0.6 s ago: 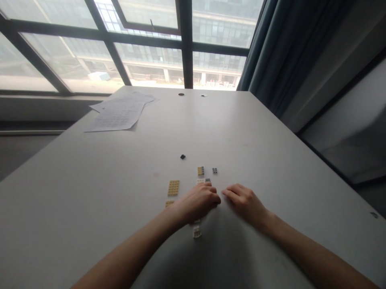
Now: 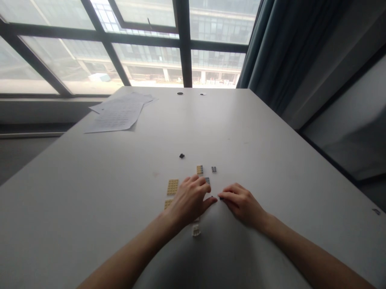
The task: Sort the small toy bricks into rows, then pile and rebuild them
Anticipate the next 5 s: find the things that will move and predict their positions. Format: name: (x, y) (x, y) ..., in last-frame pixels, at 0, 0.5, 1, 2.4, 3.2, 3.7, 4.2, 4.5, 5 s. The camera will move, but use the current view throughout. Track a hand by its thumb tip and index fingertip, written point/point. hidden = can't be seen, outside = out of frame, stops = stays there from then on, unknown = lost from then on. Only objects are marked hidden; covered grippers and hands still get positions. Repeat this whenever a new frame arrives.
square black brick: (182, 156) (182, 156) (182, 156) (181, 160) (201, 190) (219, 218) stops
left hand: (215, 199)/(210, 195) (214, 199)/(210, 199) (215, 196)/(213, 199) (180, 160)/(178, 162) (221, 220)/(220, 224) (187, 187)/(185, 175) (174, 194)/(177, 179) stops
right hand: (225, 199)/(217, 197) (223, 197)/(219, 191) (221, 195)/(218, 194) (217, 197)/(214, 191) (228, 182)/(225, 179) (228, 183)/(225, 180) (228, 182)/(225, 180) (224, 181)/(221, 177) (214, 172)/(212, 164)

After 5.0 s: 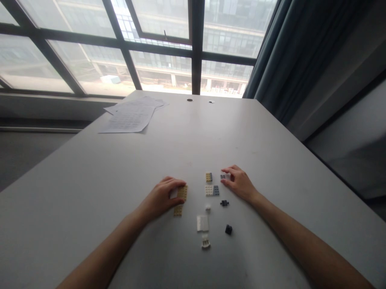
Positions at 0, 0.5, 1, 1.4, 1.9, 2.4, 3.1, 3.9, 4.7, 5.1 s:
bunch of long tan bricks: (182, 193) (182, 195) (184, 194) (210, 170) (235, 167) stops
bunch of tan and gray bricks: (209, 177) (209, 177) (209, 176) (240, 164) (249, 166) stops
bunch of white and gray bricks: (212, 190) (212, 190) (212, 190) (212, 190) (212, 190) (212, 190) (215, 191) (221, 188) (247, 182) (247, 183)
small gray brick: (223, 177) (223, 177) (223, 177) (223, 177) (223, 177) (223, 177) (224, 177) (232, 181) (261, 179) (259, 180)
left hand: (183, 199)/(185, 185) (184, 199)/(187, 187) (185, 198)/(187, 189) (212, 175)/(212, 166) (238, 172)/(239, 166) (216, 177)/(216, 167) (215, 196)/(219, 190) (222, 192)/(226, 191) (251, 188)/(251, 188) (252, 188)/(255, 177)
right hand: (223, 180)/(221, 172) (209, 183)/(208, 172) (208, 182)/(206, 175) (240, 168)/(238, 163) (248, 170)/(246, 165) (237, 177)/(234, 166) (222, 179)/(219, 176) (230, 185)/(228, 182) (260, 181)/(257, 178) (259, 184)/(255, 179)

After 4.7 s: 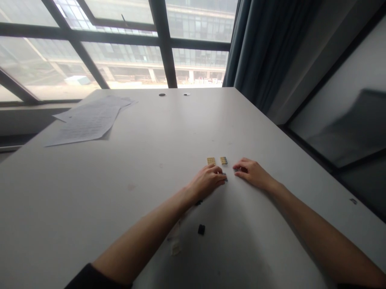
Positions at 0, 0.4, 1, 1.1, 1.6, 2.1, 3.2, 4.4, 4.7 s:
small black connector piece: (200, 202) (200, 202) (200, 202) (200, 203) hidden hidden (238, 186) stops
small dark gray connector piece: (196, 203) (196, 203) (196, 203) (197, 203) hidden hidden (235, 185) stops
bunch of short tan bricks: (146, 223) (146, 223) (146, 223) (145, 224) hidden hidden (209, 180) stops
flat white tile: (173, 230) (173, 230) (173, 230) (173, 230) (173, 230) (173, 230) (175, 230) (207, 201) (210, 199)
left hand: (226, 182)/(227, 182) (226, 182)/(229, 170) (138, 226)/(144, 214) (140, 233)/(147, 218) (148, 223)/(154, 218) (195, 183)/(198, 182) (169, 238)/(173, 227) (204, 208)/(207, 201) (206, 203)/(209, 201)
right hand: (236, 173)/(233, 171) (234, 176)/(232, 172) (205, 207)/(199, 200) (201, 207)/(196, 200) (201, 207)/(198, 207) (237, 190)/(233, 189) (196, 213)/(190, 206) (215, 205)/(209, 202) (215, 203)/(211, 201)

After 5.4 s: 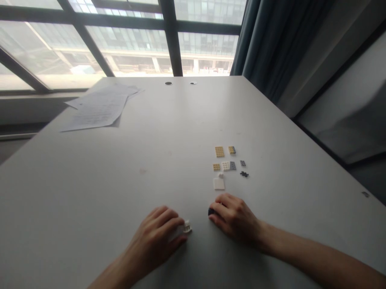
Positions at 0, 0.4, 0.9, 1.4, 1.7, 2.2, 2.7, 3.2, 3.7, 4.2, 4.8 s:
square black brick: (211, 212) (250, 187) (245, 190) (245, 190) (245, 190) (245, 190) hidden hidden hidden hidden hidden
curved white brick: (187, 228) (220, 203) (223, 202) (223, 202) (223, 202) hidden hidden hidden hidden hidden hidden
pile of mixed toy bricks: hidden hidden hidden hidden hidden hidden (223, 163) (190, 169) (153, 176) (116, 184) (131, 170)
left hand: (183, 236)/(184, 227) (219, 207)/(218, 204) (186, 201)/(187, 191) unknown
right hand: (213, 217)/(212, 213) (252, 190)/(247, 186) (263, 184)/(259, 178) (287, 254)/(272, 182) (208, 285)/(181, 248) (211, 260)/(200, 222) (218, 177)/(228, 151) (171, 168)/(173, 145) (156, 199)/(163, 164) (120, 191)/(119, 166) (127, 194)/(140, 163)

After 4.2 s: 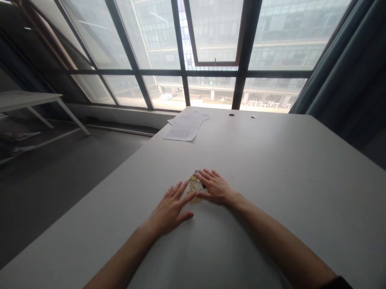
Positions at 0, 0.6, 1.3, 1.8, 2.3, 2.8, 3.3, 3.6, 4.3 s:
pile of mixed toy bricks: (195, 187) (204, 180) (190, 175) (184, 175) (191, 179) stops
left hand: (192, 214)/(196, 193) (202, 184)/(200, 168) (196, 189)/(185, 170) (195, 188)/(181, 168) (192, 180)/(187, 168) (143, 173)/(142, 161) (244, 285)/(258, 230) (245, 273)/(255, 234) (201, 178)/(198, 166)
right hand: (197, 194)/(197, 173) (200, 199)/(209, 176) (185, 176)/(194, 161) (178, 171)/(180, 166) (186, 193)/(196, 172) (314, 194)/(282, 178) outside/(265, 235) (286, 275)/(270, 236) (199, 208)/(210, 181)

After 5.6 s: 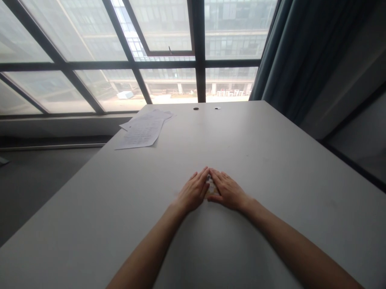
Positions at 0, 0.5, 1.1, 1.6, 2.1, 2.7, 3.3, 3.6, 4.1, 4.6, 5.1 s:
thin tan strip brick: hidden hidden hidden hidden (198, 189) (207, 210) (209, 196) (208, 195) (210, 201) (209, 216) (209, 216)
left hand: (208, 184)/(210, 169) (211, 199)/(207, 172) (201, 192)/(196, 177) (194, 191)/(196, 185) (193, 190)/(194, 190) (200, 213)/(203, 211) (202, 191)/(203, 191) (201, 190)/(202, 190) (204, 204)/(207, 203) (201, 216)/(203, 217) (202, 219)/(204, 218)
right hand: (207, 199)/(209, 172) (210, 201)/(208, 173) (219, 192)/(220, 174) (226, 199)/(223, 185) (227, 197)/(224, 188) (212, 208)/(210, 210) (217, 202)/(212, 200) (216, 203)/(212, 202) (217, 202)/(216, 203) (216, 219)/(215, 219) (216, 218)/(217, 214)

